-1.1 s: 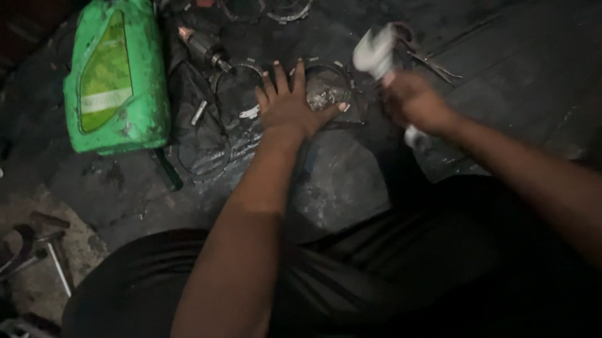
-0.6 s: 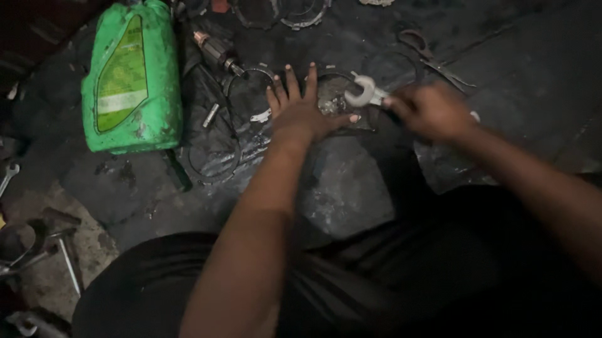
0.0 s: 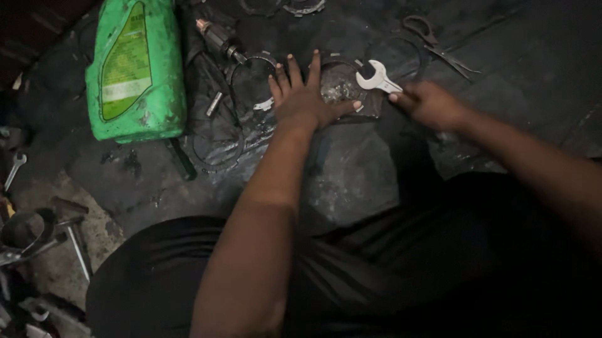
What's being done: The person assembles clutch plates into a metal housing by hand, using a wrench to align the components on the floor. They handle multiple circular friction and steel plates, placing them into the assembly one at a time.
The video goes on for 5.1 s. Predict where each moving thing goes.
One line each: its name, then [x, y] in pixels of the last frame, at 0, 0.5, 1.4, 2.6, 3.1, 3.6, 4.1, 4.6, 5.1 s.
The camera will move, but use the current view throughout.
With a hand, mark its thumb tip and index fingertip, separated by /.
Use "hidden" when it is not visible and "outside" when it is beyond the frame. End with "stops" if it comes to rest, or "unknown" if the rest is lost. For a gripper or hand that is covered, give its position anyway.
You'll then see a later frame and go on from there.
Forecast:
silver open-end wrench: [406, 97] [423, 64] [409, 99] [406, 97] [405, 92] [419, 72] [405, 99] [410, 97] [415, 69]
left hand: [359, 111]/[315, 50] [359, 107]/[311, 50] [360, 110]/[318, 45] [363, 113]/[323, 43] [357, 117]/[327, 46] [358, 119]/[326, 50] [360, 118]/[326, 51] [358, 113]/[326, 56] [360, 115]/[325, 57]
right hand: [400, 95]/[403, 98] [411, 63]/[417, 78] [382, 98]/[398, 105] [391, 99]/[400, 103] [389, 94]/[393, 92] [401, 69]/[403, 88] [391, 90]/[401, 104] [395, 77]/[405, 94] [401, 70]/[404, 93]

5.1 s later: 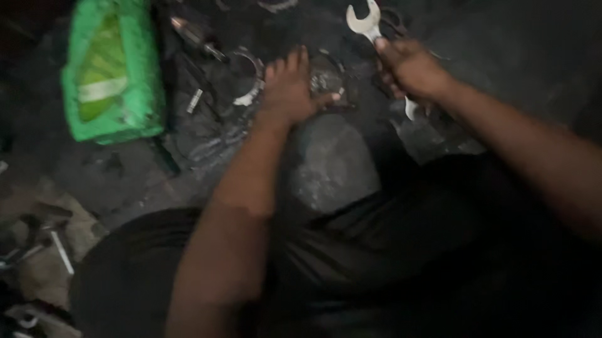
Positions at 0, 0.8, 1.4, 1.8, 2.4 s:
silver open-end wrench: [388, 58] [381, 84] [387, 86] [407, 47] [388, 73]
left hand: [338, 104]/[303, 50] [335, 107]/[301, 48] [338, 105]/[306, 36] [336, 107]/[318, 41] [333, 109]/[311, 44]
right hand: [374, 59]/[379, 82] [373, 75]/[380, 83] [374, 79]/[389, 95] [397, 34]/[404, 61] [379, 60]/[388, 70]

